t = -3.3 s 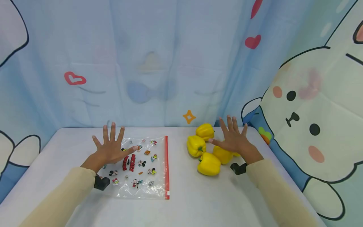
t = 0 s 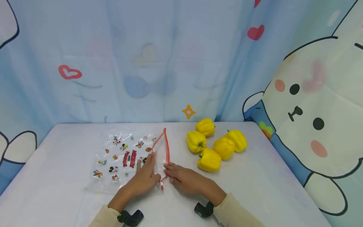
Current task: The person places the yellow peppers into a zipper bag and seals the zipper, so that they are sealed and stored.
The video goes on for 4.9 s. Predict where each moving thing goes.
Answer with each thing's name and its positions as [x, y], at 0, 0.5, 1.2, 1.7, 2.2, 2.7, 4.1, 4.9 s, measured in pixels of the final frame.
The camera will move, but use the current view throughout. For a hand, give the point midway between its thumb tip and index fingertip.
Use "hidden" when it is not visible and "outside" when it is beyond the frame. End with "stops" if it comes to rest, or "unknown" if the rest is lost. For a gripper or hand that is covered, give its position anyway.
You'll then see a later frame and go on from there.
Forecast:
clear printed zipper bag: [130, 161] [133, 156] [133, 155] [133, 154] [133, 155] [133, 155] [134, 155] [137, 153]
yellow bell pepper: [209, 160] [209, 160] [209, 160] [209, 160] [210, 160] [207, 159] [181, 148] [166, 155]
left hand: [168, 161] [164, 154] stops
right hand: [177, 173] [179, 171] [200, 150] [218, 146] [219, 152] [217, 154] [195, 144] [182, 150]

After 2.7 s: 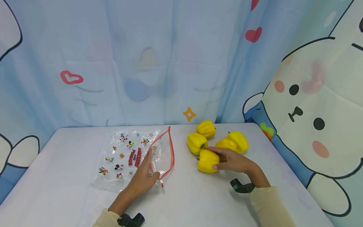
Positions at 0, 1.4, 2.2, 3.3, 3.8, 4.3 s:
yellow bell pepper: [208, 161] [182, 151] [168, 158] [162, 158] [160, 154] [161, 154]
right hand: [219, 155] [196, 147] [184, 153] [173, 150] [173, 145] [178, 145]

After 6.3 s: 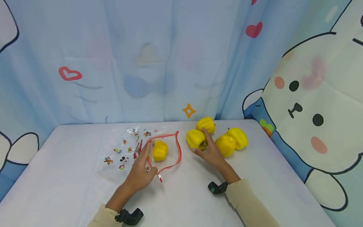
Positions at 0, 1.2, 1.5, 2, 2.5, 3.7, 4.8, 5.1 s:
yellow bell pepper: [160, 151] [160, 151] [160, 151] [160, 151] [160, 151] [160, 151] [147, 146] [144, 145]
yellow bell pepper: [196, 140] [196, 138] [196, 138] [196, 136] [190, 143] [172, 152] [165, 146] [164, 146]
right hand: [208, 137] [209, 136] [210, 135] [211, 134] [205, 141] [189, 148] [181, 142] [180, 142]

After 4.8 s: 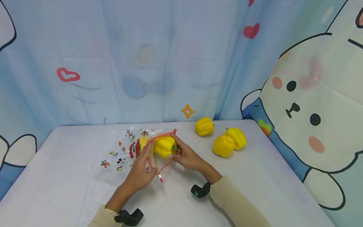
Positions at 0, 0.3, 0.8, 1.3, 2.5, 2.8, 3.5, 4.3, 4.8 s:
right hand: [181, 143] [179, 143] [178, 143] [177, 148] [176, 142] [176, 142] [178, 139] [203, 138] [217, 139]

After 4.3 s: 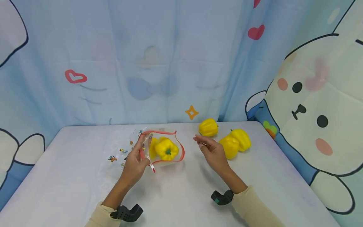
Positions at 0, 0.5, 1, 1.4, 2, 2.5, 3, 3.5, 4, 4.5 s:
yellow bell pepper: [230, 148] [230, 148] [230, 148] [230, 148] [230, 148] [225, 148] [223, 149] [222, 148] [218, 147] [208, 146]
right hand: [207, 139] [221, 141] [233, 139] [244, 136] [245, 137] [240, 140] [236, 142] [235, 143] [231, 142] [223, 141]

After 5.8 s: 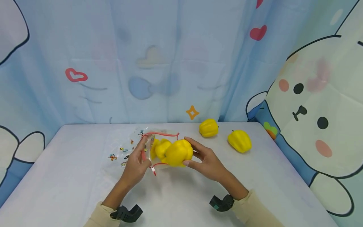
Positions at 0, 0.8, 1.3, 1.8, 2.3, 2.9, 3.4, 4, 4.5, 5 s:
clear printed zipper bag: [146, 151] [142, 152] stops
yellow bell pepper: [154, 148] [142, 143] [138, 142] [135, 141] [133, 141] [132, 141] stops
yellow bell pepper: [163, 148] [160, 141] [158, 140] [156, 140] [155, 140] [154, 140] [153, 140] stops
yellow bell pepper: [179, 153] [167, 152] [164, 152] [160, 153] [159, 153] [159, 153] [157, 153] [158, 155] stops
right hand: [194, 148] [182, 148] [177, 147] [172, 149] [172, 149] [171, 149] [176, 146] [185, 144] [196, 139] [210, 132]

